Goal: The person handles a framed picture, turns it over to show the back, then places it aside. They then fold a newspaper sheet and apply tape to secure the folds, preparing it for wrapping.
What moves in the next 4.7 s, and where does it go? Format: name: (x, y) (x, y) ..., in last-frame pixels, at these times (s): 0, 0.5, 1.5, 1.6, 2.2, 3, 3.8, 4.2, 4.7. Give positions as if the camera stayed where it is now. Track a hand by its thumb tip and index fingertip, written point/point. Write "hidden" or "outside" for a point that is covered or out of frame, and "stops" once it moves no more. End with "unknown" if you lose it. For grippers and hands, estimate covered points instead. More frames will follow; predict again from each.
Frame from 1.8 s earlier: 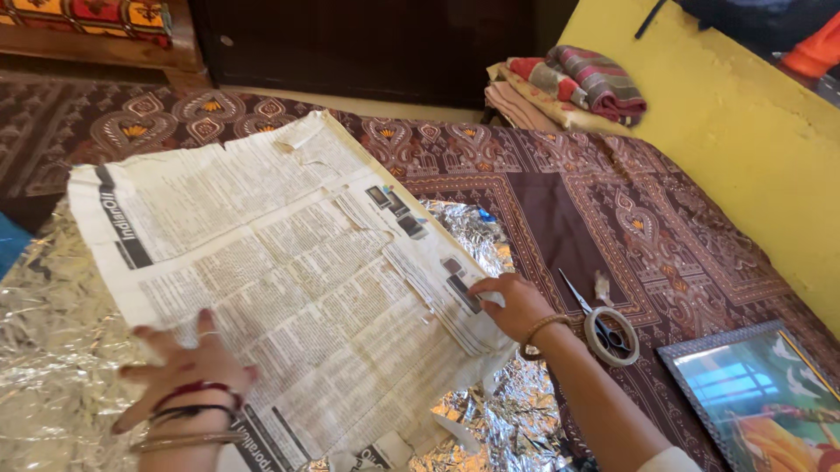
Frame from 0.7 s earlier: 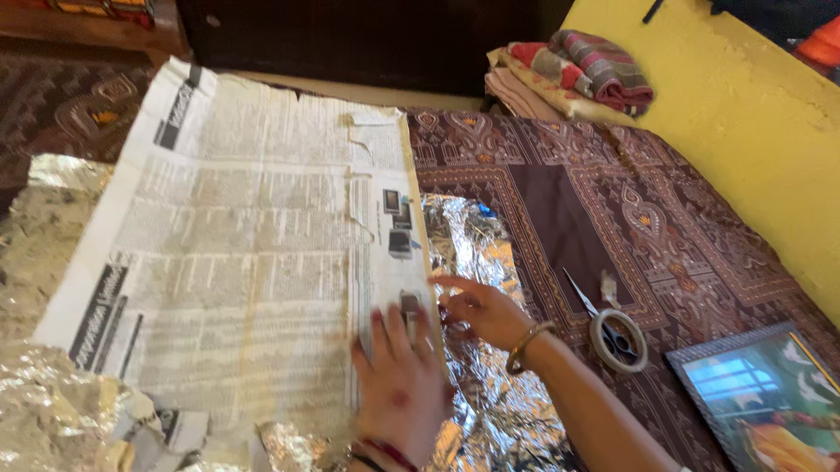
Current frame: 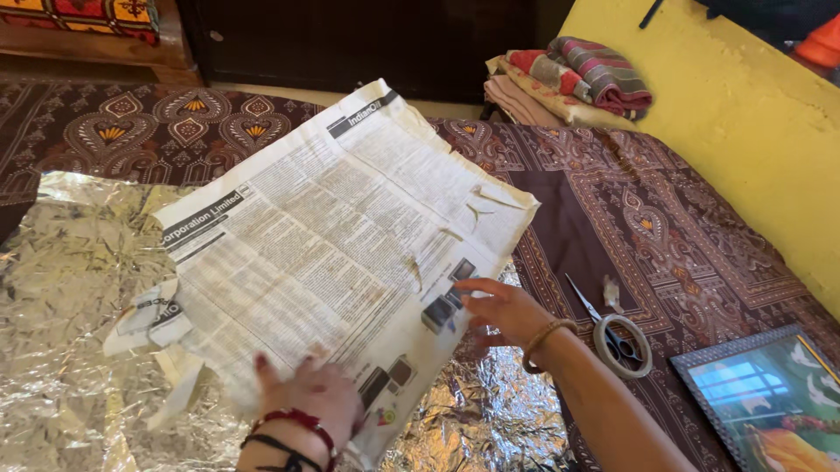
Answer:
torn newspaper sheet: (344, 269) (369, 278) (372, 275) (373, 275) (376, 276) stops
left hand: (346, 414)/(346, 399) (339, 362)/(300, 348) (348, 360)/(349, 350) (357, 356)/(351, 346) (368, 347)/(366, 344) (372, 343)/(372, 344) (372, 335)/(378, 336) (388, 357)/(382, 342) (378, 348)/(372, 329)
right hand: (466, 303)/(456, 292) (484, 274)/(480, 281) (391, 325)/(375, 303) (386, 340)/(369, 302) (390, 342)/(389, 335) (404, 353)/(399, 346) (383, 346)/(386, 333) (398, 336)/(397, 331) (423, 295)/(428, 297)

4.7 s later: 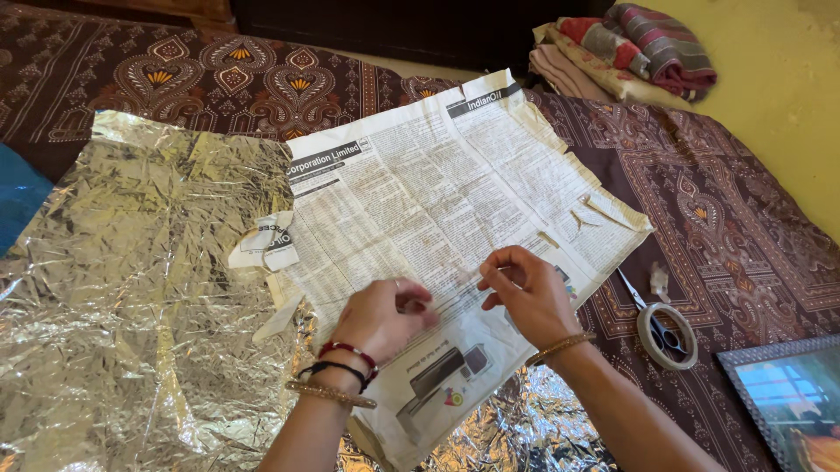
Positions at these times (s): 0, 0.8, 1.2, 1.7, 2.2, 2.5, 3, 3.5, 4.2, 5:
torn newspaper sheet: (438, 244) (443, 245) (443, 245) (440, 242) (438, 239) (426, 248) (424, 249) (425, 258) stops
left hand: (434, 320)/(426, 301) (418, 315)/(410, 295) (427, 341)/(413, 308) (424, 317)/(416, 295) (405, 311)/(400, 292) (359, 303)/(371, 302) (438, 327)/(415, 273) (433, 311)/(430, 295) (438, 307)/(438, 302) (438, 305)/(437, 304)
right hand: (484, 271)/(487, 273) (465, 298)/(453, 293) (482, 288)/(468, 290) (496, 266)/(495, 296) (492, 270)/(495, 299) (495, 279)/(504, 285) (490, 308)/(481, 312) (475, 300)/(466, 300) (458, 307)/(457, 299) (469, 320)/(463, 311)

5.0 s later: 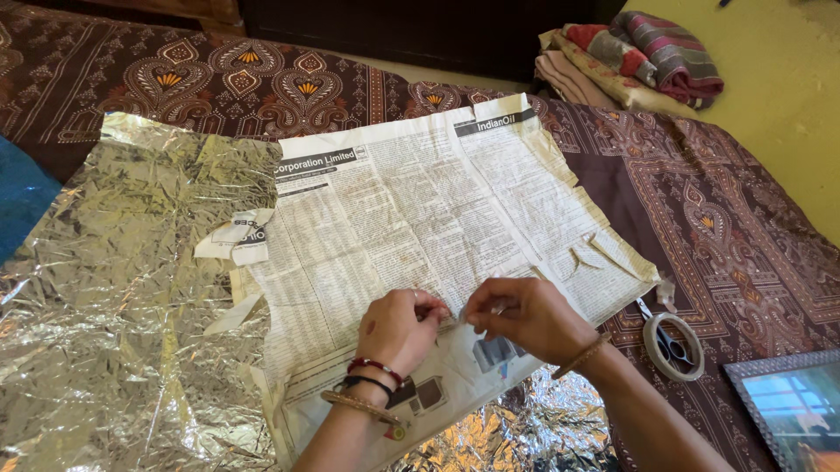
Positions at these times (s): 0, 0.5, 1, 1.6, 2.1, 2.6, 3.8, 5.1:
torn newspaper sheet: (429, 262) (432, 264) (433, 262) (429, 263) (429, 265) (431, 264) (450, 259) (447, 266)
left hand: (445, 310)/(445, 309) (463, 332)/(447, 316) (462, 335)/(439, 315) (449, 322)/(452, 311) (459, 315)/(460, 305) (457, 314)/(458, 305) (348, 319)/(334, 310) (387, 330)/(380, 327)
right hand: (477, 325)/(471, 317) (473, 312)/(469, 310) (493, 290)/(486, 295) (484, 300)/(476, 294) (473, 318)/(472, 312) (472, 312)/(466, 315) (472, 303)/(462, 301) (416, 352)/(414, 344)

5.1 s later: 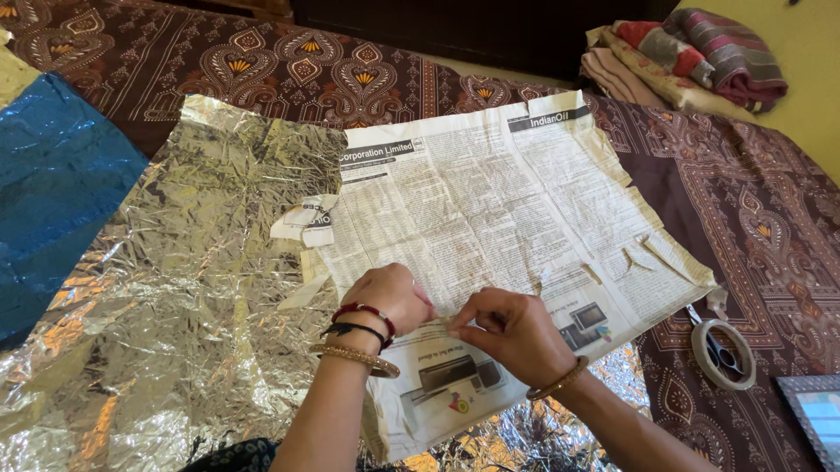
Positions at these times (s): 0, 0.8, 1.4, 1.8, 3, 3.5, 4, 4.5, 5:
left hand: (434, 313)/(427, 310) (450, 324)/(440, 316) (443, 322)/(426, 316) (429, 331)/(420, 323) (424, 333)/(415, 324) (449, 338)/(439, 320) (442, 328)/(439, 318) (422, 311)/(408, 309) (431, 301)/(428, 307)
right hand: (461, 337)/(460, 330) (460, 343)/(462, 338) (458, 351)/(461, 346) (457, 351)/(460, 343) (462, 349)/(464, 344) (461, 329)/(465, 322) (443, 351)/(446, 327) (438, 350)/(454, 349) (447, 349)/(457, 343)

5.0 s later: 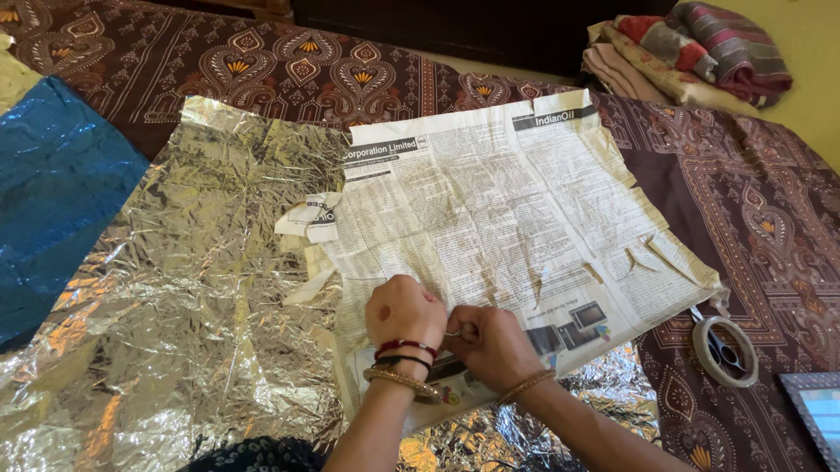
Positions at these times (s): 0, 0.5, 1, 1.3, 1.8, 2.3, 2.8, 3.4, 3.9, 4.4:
torn newspaper sheet: (499, 256) (500, 254) (492, 245) (494, 245) (494, 245) (494, 245) (494, 245) (469, 240) (439, 248) (430, 253)
left hand: (431, 298)/(428, 304) (435, 298)/(434, 306) (433, 237)/(431, 232) (458, 251)/(460, 247) (523, 292)/(532, 269) (525, 307)/(532, 272) (516, 310)/(537, 261) (481, 340)/(478, 342) (504, 330)/(509, 280) (522, 395)/(509, 308)
right hand: (447, 346)/(457, 339) (455, 341)/(459, 337) (440, 340)/(442, 328) (468, 282)/(464, 285) (530, 287)/(511, 283) (546, 273)/(532, 266) (556, 273)/(551, 263) (633, 250)/(626, 258) (630, 244)/(622, 255) (669, 321)/(667, 315)

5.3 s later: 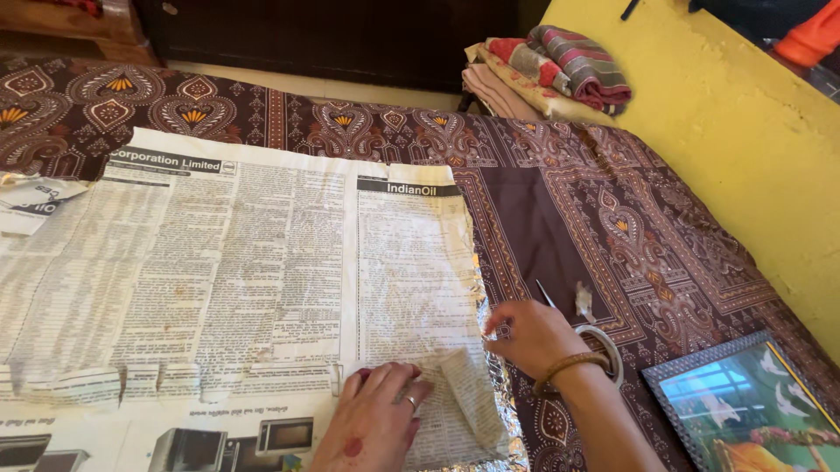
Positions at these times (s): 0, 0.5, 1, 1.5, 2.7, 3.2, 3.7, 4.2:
left hand: (412, 430)/(428, 385) (420, 417)/(428, 361) (422, 367)/(421, 364) (420, 365)/(421, 358) (427, 375)/(427, 351) (416, 368)/(411, 358) (413, 369)/(411, 353) (404, 363)/(404, 348)
right hand: (488, 350)/(492, 333) (445, 343)/(450, 335) (440, 353)/(444, 347) (439, 341)/(444, 343) (453, 381)/(452, 365) (436, 406)/(434, 351) (453, 357)/(459, 355) (411, 407)/(402, 329)

